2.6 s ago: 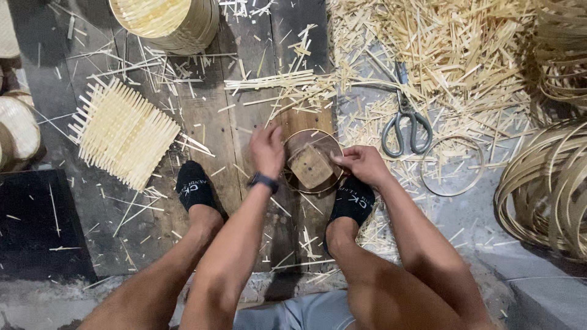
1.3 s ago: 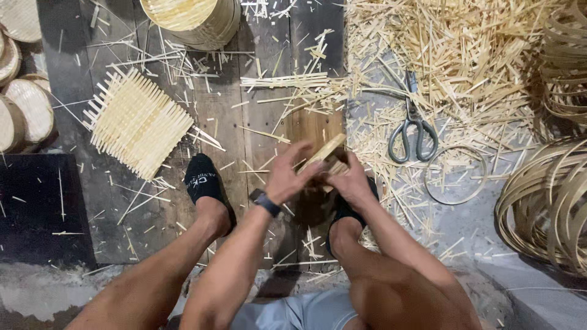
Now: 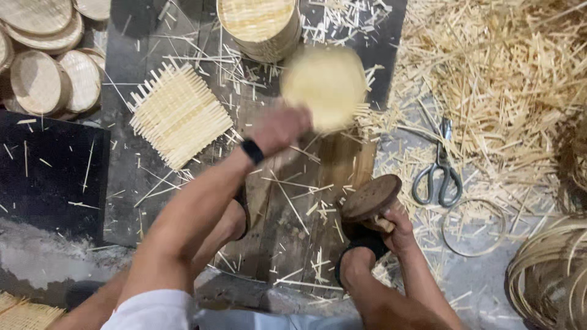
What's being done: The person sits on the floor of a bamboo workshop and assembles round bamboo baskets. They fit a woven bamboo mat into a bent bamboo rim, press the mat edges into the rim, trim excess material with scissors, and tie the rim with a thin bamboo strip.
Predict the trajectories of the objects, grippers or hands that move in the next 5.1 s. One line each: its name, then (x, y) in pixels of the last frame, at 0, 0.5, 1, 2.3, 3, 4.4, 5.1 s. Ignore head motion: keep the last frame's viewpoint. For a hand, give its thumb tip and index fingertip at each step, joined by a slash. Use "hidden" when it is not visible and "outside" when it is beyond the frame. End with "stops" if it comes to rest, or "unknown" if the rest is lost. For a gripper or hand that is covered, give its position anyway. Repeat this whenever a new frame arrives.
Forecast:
round woven bamboo basket: (323, 88) outside (248, 20) stops
round wooden mold with block handle: (371, 201) (373, 201) (338, 173) hidden hidden hidden hidden
square woven bamboo mat: (180, 116) (180, 116) (180, 116) (333, 164) (324, 175) stops
thin bamboo rim ring: (473, 227) (473, 227) (473, 227) (473, 227) (473, 233) (465, 227) (343, 239)
left hand: (296, 125)/(299, 123) (254, 39)/(267, 31) (318, 152)/(319, 151) (328, 218)/(329, 190) (274, 159)/(260, 146) (213, 136)/(174, 109) (334, 143)/(331, 190)
right hand: (388, 212)/(379, 197) (389, 213)/(380, 199) (361, 167)/(352, 167) (357, 178)/(360, 171) (428, 222)/(448, 221) (366, 234)/(368, 222) (335, 191)/(336, 186)

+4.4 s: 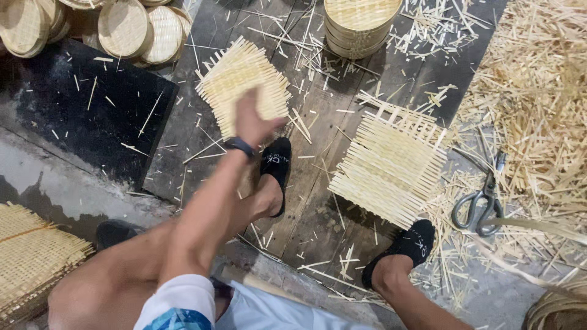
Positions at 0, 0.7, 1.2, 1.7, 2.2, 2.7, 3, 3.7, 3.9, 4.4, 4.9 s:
square woven bamboo mat: (389, 170) (389, 170) (389, 170) (389, 170) (389, 170) (389, 170) (389, 170) (389, 170) (389, 170) (401, 182) (395, 189)
thin bamboo rim ring: (537, 257) (426, 237) (415, 169) (410, 196) (390, 187) (382, 184) (381, 184) (375, 191) (378, 196) (387, 194) hidden
left hand: (287, 119)/(257, 85) (429, 148)/(411, 191) (360, 129)/(372, 138) (390, 138)/(379, 151) (358, 154)/(358, 150) (348, 160)/(345, 153) (348, 161)/(346, 155) (340, 163)/(337, 159) (349, 158)/(351, 148) (374, 158)/(379, 154) (375, 155)/(372, 156)
right hand: (417, 245)/(421, 234) (416, 193)/(420, 188) (484, 175)/(456, 182) (462, 177)/(440, 195) (419, 188)/(425, 185) (411, 189)/(417, 184) (409, 188)/(416, 185) (404, 188)/(406, 185) (381, 200)/(393, 177) (329, 209)/(351, 184) (369, 183)/(385, 174)

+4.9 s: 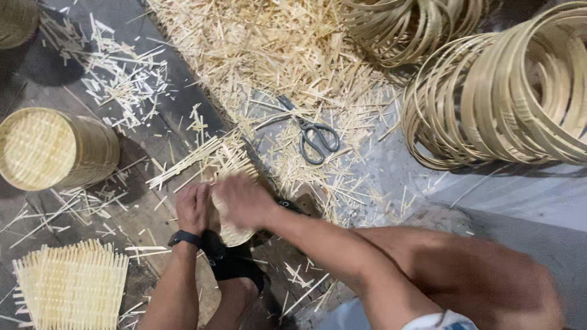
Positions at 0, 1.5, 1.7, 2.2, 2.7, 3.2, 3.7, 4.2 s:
bundle of small bamboo rings: hidden outside outside (358, 34) (346, 29) (346, 31) (349, 42) (349, 12)
orange and white tie strip: hidden hidden hidden (366, 14) (358, 7) (357, 9) (377, 9) outside
bundle of wide bamboo hoops: (413, 26) (413, 26) outside outside stops
left hand: (205, 187)/(208, 186) (240, 85)/(232, 90) (285, 54)/(276, 59) (343, 48)/(338, 35) (372, 15)/(358, 8) (360, 4)/(367, 4) outside/(361, 6) (318, 6)/(330, 19)
right hand: (219, 213)/(225, 190) (373, 8)/outside outside (371, 62)/(372, 31) (380, 15)/(377, 8) (375, 17)/(388, 7) (395, 50)/(397, 74) (436, 39)/(421, 57)

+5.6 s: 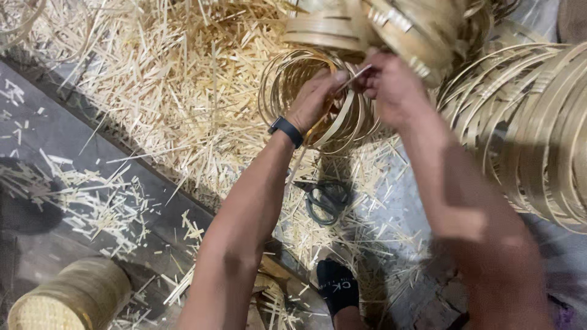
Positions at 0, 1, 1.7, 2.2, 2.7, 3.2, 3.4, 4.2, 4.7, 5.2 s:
bundle of small bamboo rings: (316, 99) (322, 114) (310, 120) (308, 120) (312, 123) (307, 130) (314, 129) (311, 124) stops
orange and white tie strip: (341, 82) (345, 120) (347, 109) (314, 143) (314, 139) (309, 137) (315, 145) (304, 149) (306, 152) (306, 154)
left hand: (342, 67)/(347, 79) (342, 100)/(344, 103) (323, 131)/(325, 126) (311, 151)/(314, 144) (304, 136)/(306, 126) (304, 128)/(302, 130) (317, 151)/(321, 146) (309, 164)/(304, 165) (309, 164)/(302, 143) (317, 161)/(310, 145)
right hand: (374, 52)/(364, 54) (383, 92)/(369, 92) (343, 119)/(342, 120) (310, 145)/(319, 121) (318, 126)/(328, 115) (315, 131)/(318, 126) (306, 136)/(320, 125) (308, 131)/(301, 127) (311, 141)/(311, 137) (302, 144)/(304, 142)

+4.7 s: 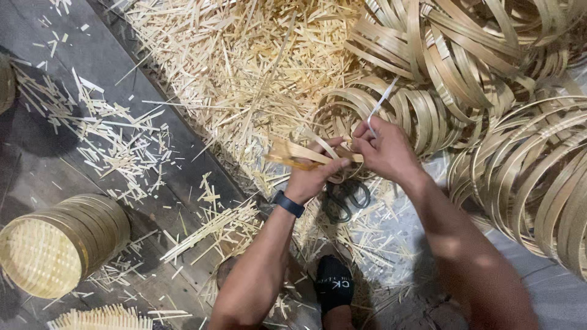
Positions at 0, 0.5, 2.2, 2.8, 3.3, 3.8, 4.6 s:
stack of woven bamboo mats: (99, 319) (99, 319) (99, 319) (82, 329) (77, 328) outside outside
bundle of small bamboo rings: (358, 124) (355, 123) (355, 104) (359, 101) (359, 105) (352, 115) (378, 136)
orange and white tie strip: (347, 151) (345, 153) (397, 132) (402, 128) (408, 135) (410, 123) (417, 91)
left hand: (346, 164)/(342, 142) (353, 163)/(350, 145) (130, 269)/(92, 273) outside (124, 309)/(111, 310) outside (404, 133)/(408, 124)
right hand: (356, 142)/(356, 138) (345, 143)/(346, 141) (393, 114)/(395, 122) (417, 146)/(419, 152) (422, 154)/(423, 159) (398, 127)/(397, 131) (432, 121)/(423, 128)

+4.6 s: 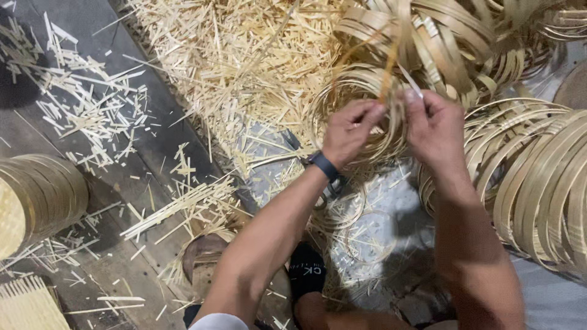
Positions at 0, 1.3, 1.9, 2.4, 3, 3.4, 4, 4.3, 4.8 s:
bundle of small bamboo rings: (358, 115) (366, 111) (372, 117) (363, 112) (365, 104) (360, 105) (364, 107) (359, 107) (354, 107)
orange and white tie strip: (394, 73) (367, 89) (417, 91) (375, 109) (373, 79) (373, 76) (374, 89) (374, 72) (365, 86)
left hand: (381, 113)/(385, 106) (351, 73)/(348, 76) (394, 88)/(396, 84) (375, 92)/(380, 82) (368, 77)/(369, 67) (361, 72)/(359, 66) (381, 87)/(389, 79) (378, 77)/(378, 79) (364, 53)/(360, 81)
right hand: (406, 100)/(398, 108) (396, 99)/(394, 100) (410, 108)/(407, 110) (397, 107)/(389, 111) (387, 73)/(387, 69) (395, 84)/(407, 89) (383, 89)/(384, 86) (386, 77)/(386, 67) (388, 92)/(385, 94)

